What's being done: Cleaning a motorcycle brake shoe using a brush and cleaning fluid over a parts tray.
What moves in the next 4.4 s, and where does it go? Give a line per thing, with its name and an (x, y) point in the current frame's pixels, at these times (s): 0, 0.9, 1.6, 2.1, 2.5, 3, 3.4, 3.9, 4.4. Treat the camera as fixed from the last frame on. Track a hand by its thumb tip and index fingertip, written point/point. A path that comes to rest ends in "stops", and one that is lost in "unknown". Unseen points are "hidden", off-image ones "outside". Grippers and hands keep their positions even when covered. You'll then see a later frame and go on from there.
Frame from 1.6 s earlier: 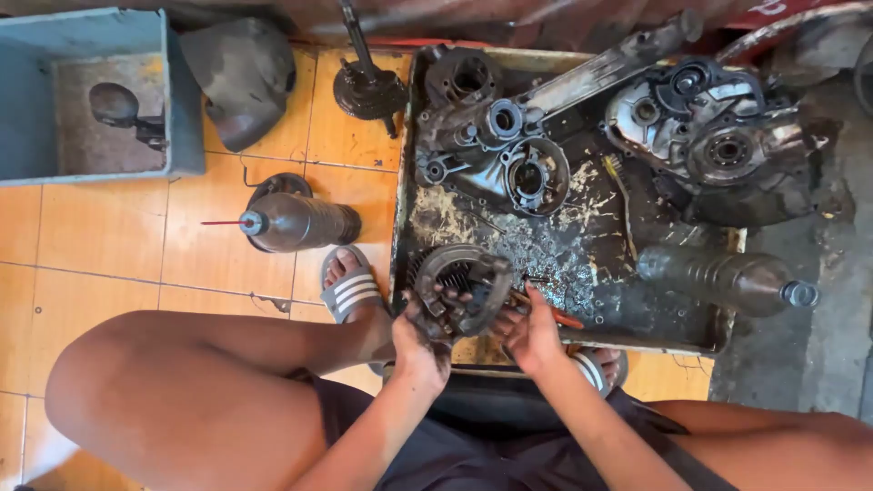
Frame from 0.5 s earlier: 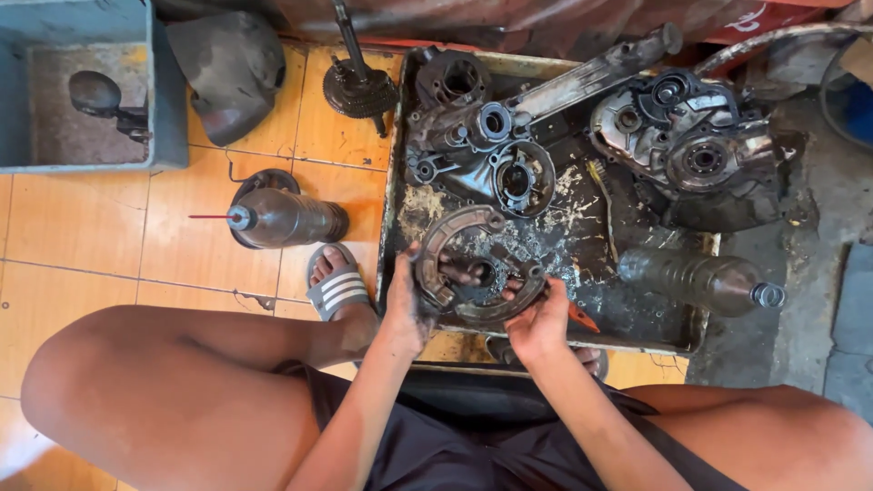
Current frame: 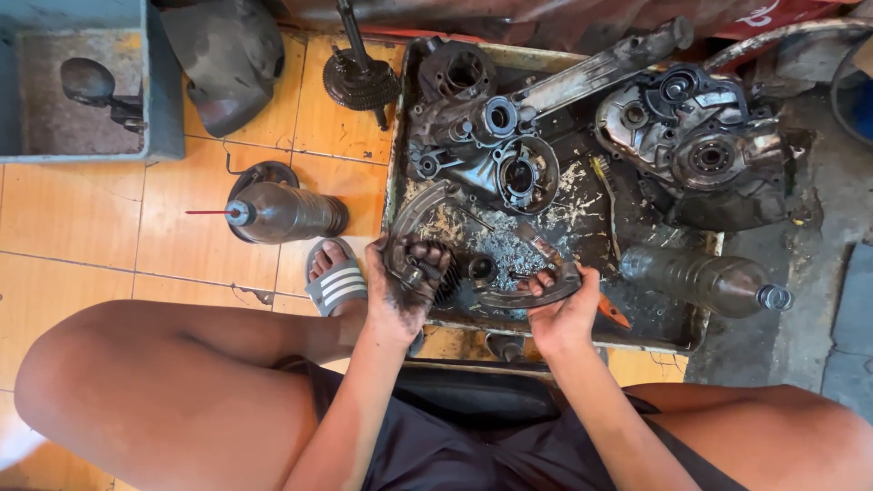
curved metal brake shoe: (404, 226) (452, 254) (402, 228) (399, 260) (402, 263) (400, 258) (441, 223) (478, 225) (484, 221)
curved metal brake shoe: (542, 295) (516, 304) (475, 266) hidden hidden hidden hidden hidden hidden
orange-handled brush: (607, 308) (607, 308) (607, 308) (607, 308) (437, 251) (445, 249) (485, 277) (529, 297) (524, 304)
left hand: (386, 231)/(407, 243) (437, 230)/(441, 238) (402, 269)/(405, 238) (386, 255)/(388, 254) (384, 257)/(392, 264) (393, 242)/(396, 247) (440, 237)/(449, 227) (485, 248)/(470, 219) (480, 237)/(476, 224)
right hand: (577, 263)/(561, 277) (543, 260)/(535, 270) (497, 244)/(492, 258) (443, 233)/(449, 243) (448, 238)/(458, 264) (448, 238)/(450, 261) (499, 284)/(507, 285) (516, 302)/(532, 307) (502, 311)/(515, 313)

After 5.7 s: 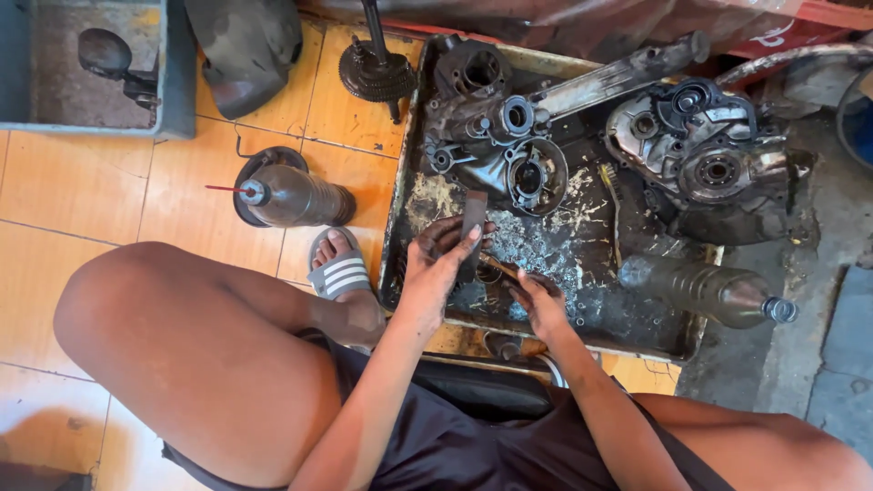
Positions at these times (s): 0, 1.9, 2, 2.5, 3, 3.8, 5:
curved metal brake shoe: (472, 229) (406, 254) (399, 258) (332, 253) (425, 255) (450, 241) (448, 237)
plastic squeeze bottle with red straw: (295, 198) (283, 219) (291, 212) (417, 162) (615, 294) (579, 312) (604, 309)
orange-handled brush: (510, 273) (495, 290) stops
left hand: (478, 228)/(472, 217) (383, 228)/(390, 235) (375, 234)/(388, 239) (301, 245)/(338, 235) (415, 233)/(441, 227) (438, 231)/(448, 222) (433, 224)/(445, 222)
right hand: (519, 270)/(523, 279) (287, 256)/(329, 172) (280, 250)/(326, 168) (410, 183)/(430, 157) (583, 332)/(610, 267) (575, 361)/(581, 294) (587, 353)/(602, 280)

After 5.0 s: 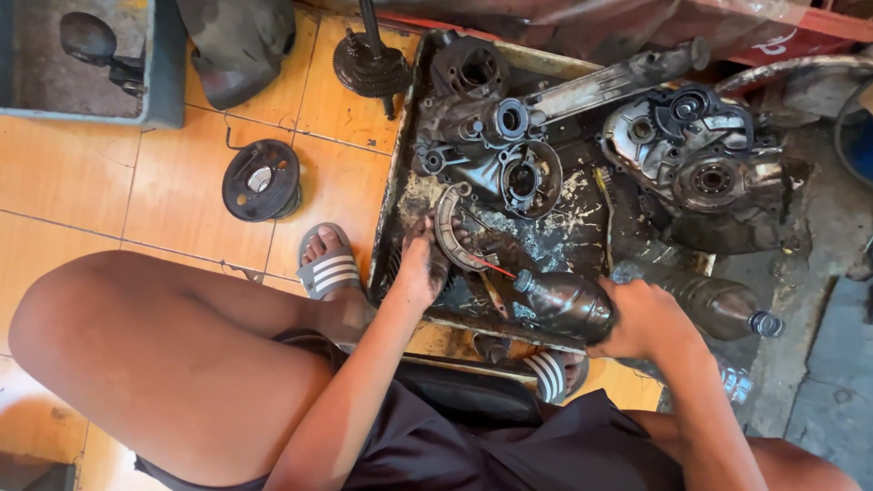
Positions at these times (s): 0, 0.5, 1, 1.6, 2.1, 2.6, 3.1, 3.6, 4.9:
curved metal brake shoe: (445, 235) (450, 235) (453, 236) (451, 233) (452, 236) (453, 234) (457, 237) (455, 236) (421, 221)
plastic squeeze bottle with red straw: (600, 314) (604, 317) (609, 309) (612, 307) (609, 306) (614, 300) (620, 296) (621, 295) (622, 309)
left hand: (430, 222)/(442, 220) (429, 221)/(442, 213) (437, 223)/(451, 217) (435, 218)/(456, 214) (438, 221)/(454, 219) (437, 224)/(445, 225) (438, 228)/(437, 230) (437, 222)/(442, 224) (409, 209)/(421, 206)
right hand: (581, 357)/(599, 283) (587, 354)/(601, 285) (591, 347)/(602, 280) (599, 344)/(612, 279) (596, 343)/(606, 276) (599, 338)/(619, 284) (606, 335)/(626, 272) (608, 334)/(631, 275) (613, 348)/(622, 288)

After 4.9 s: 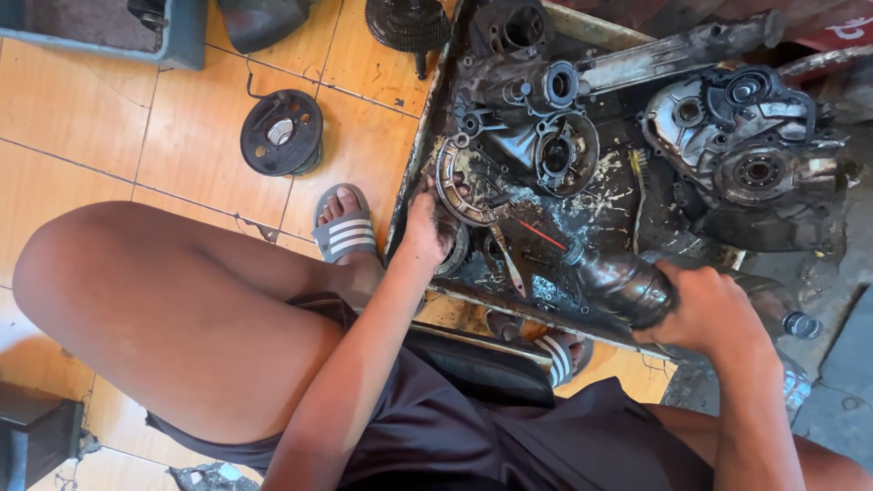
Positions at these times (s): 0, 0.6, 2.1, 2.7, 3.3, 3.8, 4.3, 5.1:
curved metal brake shoe: (449, 191) (475, 194) (461, 221) (455, 201) (456, 207) (461, 230) stops
plastic squeeze bottle with red straw: (652, 300) (628, 303) (641, 250) (611, 225) (611, 233) (598, 233) (368, 130) (369, 129)
left hand: (437, 178)/(449, 176) (452, 181)/(467, 176) (462, 166)/(479, 180) (441, 168)/(450, 168) (431, 203)/(420, 196) (475, 236)/(471, 225) (496, 229)/(483, 229) (458, 226)/(452, 213)
right hand: (638, 339)/(653, 278) (614, 344)/(624, 288) (628, 266)/(657, 226) (588, 253)/(632, 222) (575, 257)/(647, 215) (556, 248)/(649, 196) (353, 168)/(381, 105) (511, 284)/(527, 285)

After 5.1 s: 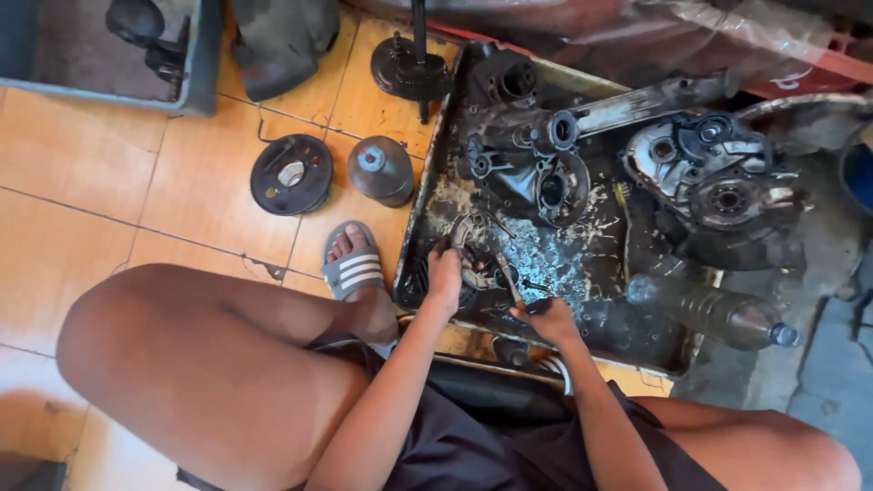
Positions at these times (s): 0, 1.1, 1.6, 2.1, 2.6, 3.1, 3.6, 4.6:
curved metal brake shoe: (461, 256) (496, 265) (506, 261) (504, 260) (496, 255) (495, 254) (490, 239) (494, 241)
orange-handled brush: (511, 284) (573, 286) (602, 264) (582, 296) (575, 289) (580, 305) (586, 289) (585, 272)
left hand: (458, 255)/(450, 244) (496, 285)/(493, 254) (514, 295)/(524, 229) (514, 312)/(527, 229) (498, 293)/(509, 224) (499, 249)/(496, 239) (496, 227)/(498, 200) (498, 236)/(495, 205)
right hand: (509, 308)/(524, 309) (569, 290)/(589, 293) (594, 275)/(620, 288) (580, 302)/(602, 306) (584, 307)/(595, 305) (596, 325)/(591, 316) (595, 300)/(608, 297) (623, 263)/(627, 269)

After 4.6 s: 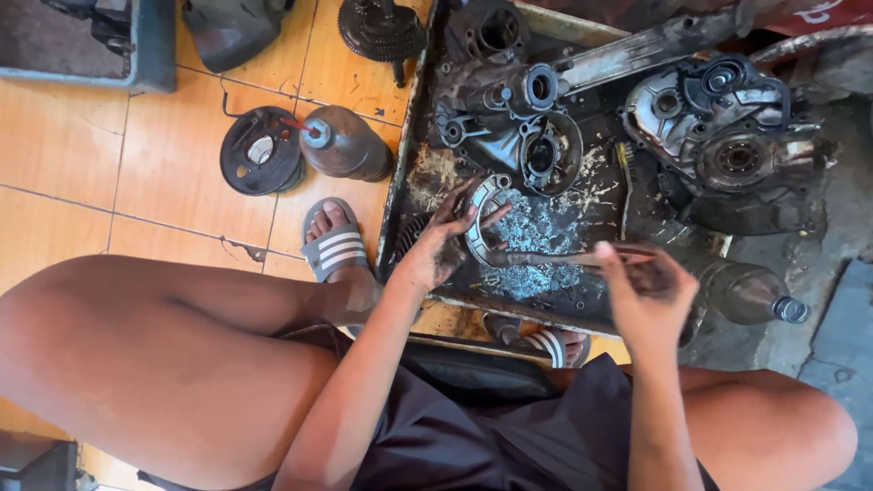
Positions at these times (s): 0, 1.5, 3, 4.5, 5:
curved metal brake shoe: (473, 221) (465, 219) (478, 241) (478, 246) (481, 253)
orange-handled brush: (566, 258) (577, 247) (568, 260) (539, 297) (564, 280)
left hand: (477, 216)/(476, 181) (466, 197)/(473, 179) (482, 221)/(513, 204) (478, 230)/(527, 213) (480, 237)/(532, 224)
right hand: (610, 246)/(616, 252) (596, 251)/(611, 253) (569, 281)/(589, 286) (534, 310)/(542, 303) (562, 285)/(575, 286)

